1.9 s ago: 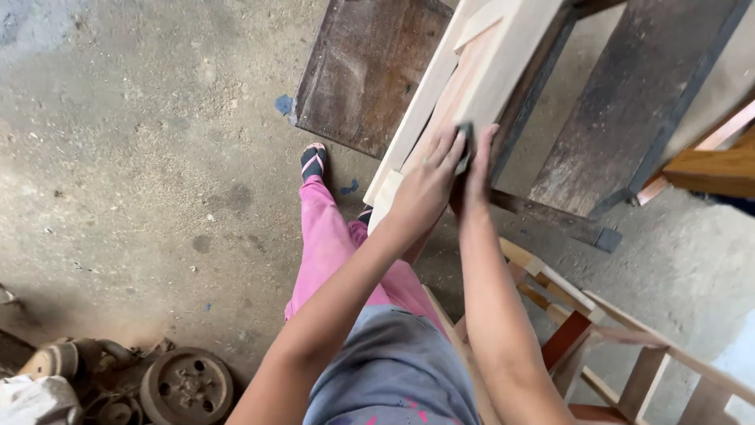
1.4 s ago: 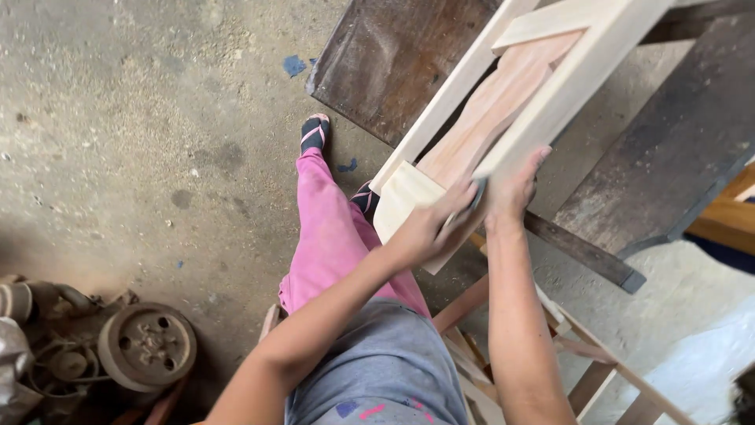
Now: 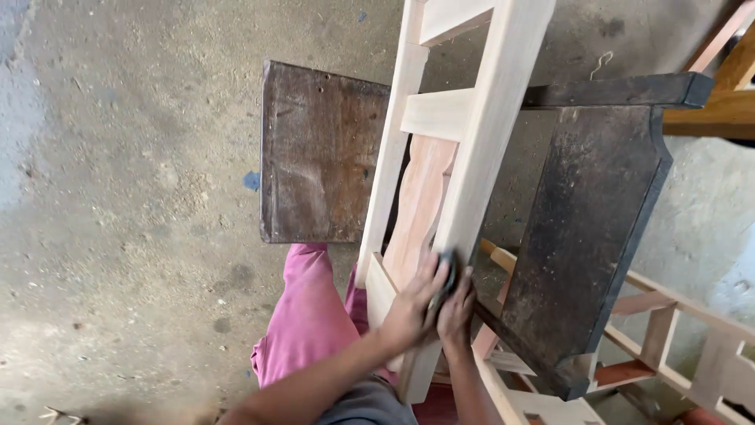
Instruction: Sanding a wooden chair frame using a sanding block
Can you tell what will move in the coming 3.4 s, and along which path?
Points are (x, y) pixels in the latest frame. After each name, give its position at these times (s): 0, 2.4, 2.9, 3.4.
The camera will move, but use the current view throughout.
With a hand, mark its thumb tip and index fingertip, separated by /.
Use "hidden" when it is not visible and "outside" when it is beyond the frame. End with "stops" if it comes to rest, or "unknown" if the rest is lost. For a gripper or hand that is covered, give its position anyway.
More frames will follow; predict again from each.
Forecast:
unfinished pale wooden chair frame: (454, 136) (446, 113) (447, 126) (448, 155)
black sandpaper sanding block: (445, 275) outside outside (501, 103)
left hand: (440, 288)/(448, 254) outside (537, 8)/outside (497, 103)/(522, 102)
right hand: (465, 278)/(466, 268) (437, 274)/(419, 280) (401, 275)/(426, 272) (405, 275)/(433, 272)

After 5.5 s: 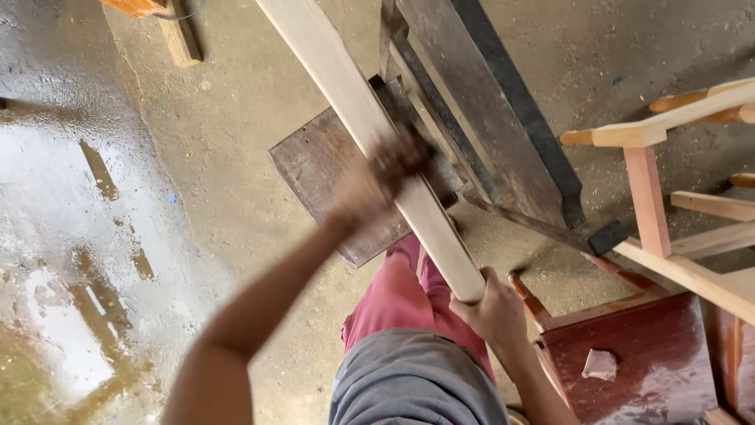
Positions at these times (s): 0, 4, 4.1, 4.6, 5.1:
unfinished pale wooden chair frame: (375, 132) (337, 35) (329, 21) (339, 55) (333, 63)
black sandpaper sanding block: (407, 153) (344, 50) outside outside outside
left hand: (394, 148)/(414, 127) (325, 81)/(342, 49) (287, 17)/outside outside outside
right hand: (449, 297)/(477, 282) (366, 159)/(412, 142) (365, 157)/(404, 132) (367, 162)/(411, 151) (363, 159)/(406, 141)

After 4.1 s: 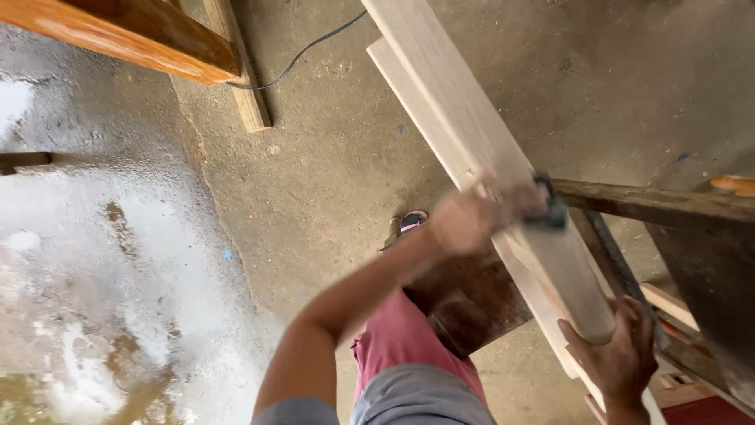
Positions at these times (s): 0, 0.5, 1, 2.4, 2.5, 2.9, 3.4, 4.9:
unfinished pale wooden chair frame: (501, 177) (505, 205) (510, 220) (545, 248) (559, 256) (563, 259) (552, 236) (544, 266)
black sandpaper sanding block: (543, 203) (480, 77) outside (644, 309) (602, 282) outside outside (336, 82)
left hand: (509, 212)/(546, 206) (455, 108)/(471, 70) outside (620, 326)/(629, 303) (582, 293)/(586, 279) (247, 54)/(228, 15) outside (323, 87)/(329, 113)
right hand: (563, 325)/(607, 308) (556, 324)/(600, 314) (561, 328)/(607, 314) (567, 328)/(606, 312) (564, 331)/(618, 299) (582, 352)/(664, 308) (593, 364)/(631, 342) (525, 292)/(531, 304)

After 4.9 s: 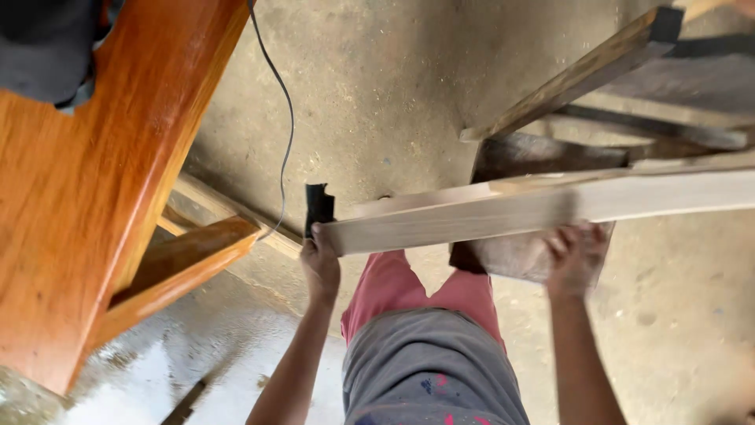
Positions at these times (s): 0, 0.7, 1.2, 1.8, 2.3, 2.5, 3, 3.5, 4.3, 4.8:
unfinished pale wooden chair frame: (566, 198) (536, 210) (543, 209) (541, 222) (536, 222) (539, 225) (521, 226) (513, 235) (509, 231) (511, 226)
black sandpaper sanding block: (319, 209) (343, 236) (443, 236) (446, 233) (426, 236) (473, 235) (456, 232) (448, 238) (509, 227) (356, 261)
left hand: (314, 221)/(331, 229) (335, 246)/(355, 226) (422, 257)/(449, 250) (427, 239)/(463, 232) (417, 244)/(455, 241) (458, 243)/(498, 240) (436, 237)/(468, 242) (441, 229)/(475, 240) (503, 236)/(533, 232) (357, 255)/(389, 258)
right hand: (578, 221)/(593, 225) (503, 220)/(518, 226) (501, 251)/(508, 241) (489, 259)/(501, 246) (493, 255)/(491, 249) (497, 257)/(492, 249) (499, 261)/(490, 225) (410, 269)/(414, 236) (407, 263)/(382, 222) (396, 264)/(386, 226)

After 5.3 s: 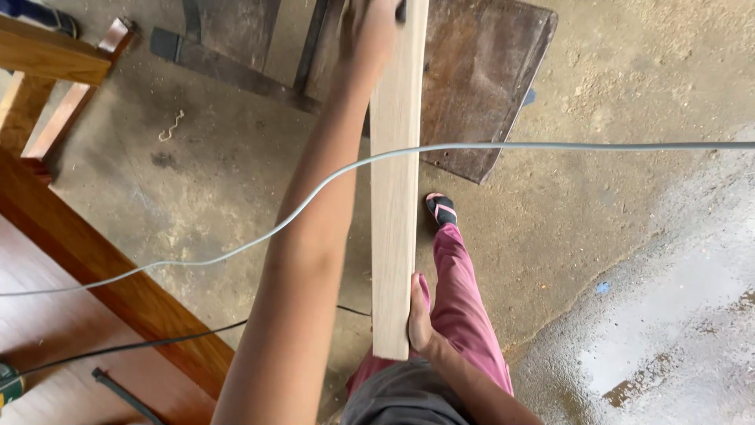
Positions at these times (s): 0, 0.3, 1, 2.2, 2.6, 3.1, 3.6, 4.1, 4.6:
unfinished pale wooden chair frame: (396, 130) (397, 159) (390, 206) (389, 184) (391, 185) (391, 192) (382, 155) (392, 163) (381, 154)
black sandpaper sanding block: (392, 9) (388, 117) (462, 322) hidden (399, 286) (416, 114) (407, 161) (399, 214) (393, 284)
left hand: (394, 16)/(395, 14) (380, 110)/(374, 116) (385, 302)/(352, 267) (367, 293)/(369, 264) (366, 293)/(372, 265) (363, 300)/(364, 267) (357, 291)/(362, 260) (368, 295)/(371, 266) (359, 301)/(376, 312)
right hand: (417, 278)/(381, 290) (411, 268)/(394, 267) (462, 313)/(451, 310) (416, 88)/(423, 80) (415, 300)/(400, 273) (407, 118)/(415, 106) (402, 170)/(394, 143) (405, 266)/(390, 250) (408, 305)/(395, 277)

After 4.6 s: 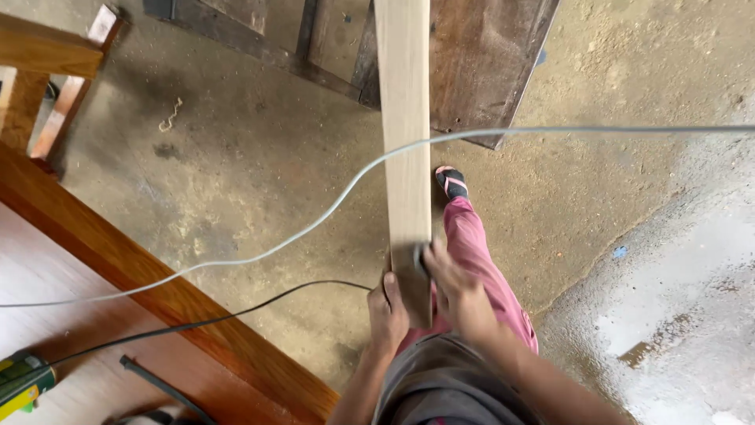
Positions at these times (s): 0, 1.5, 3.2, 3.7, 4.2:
unfinished pale wooden chair frame: (406, 124) (412, 139) (361, 98) (365, 110) (380, 113)
black sandpaper sanding block: (425, 260) (415, 312) (365, 217) (398, 295) (408, 305)
left hand: (391, 278)/(406, 290) (387, 269)/(399, 252) (380, 301)/(417, 270) (422, 300)/(420, 280) (440, 289)/(436, 281)
right hand: (441, 280)/(427, 251) (441, 310)/(427, 278) (386, 235)/(363, 224) (415, 286)/(395, 288) (407, 296)/(410, 289)

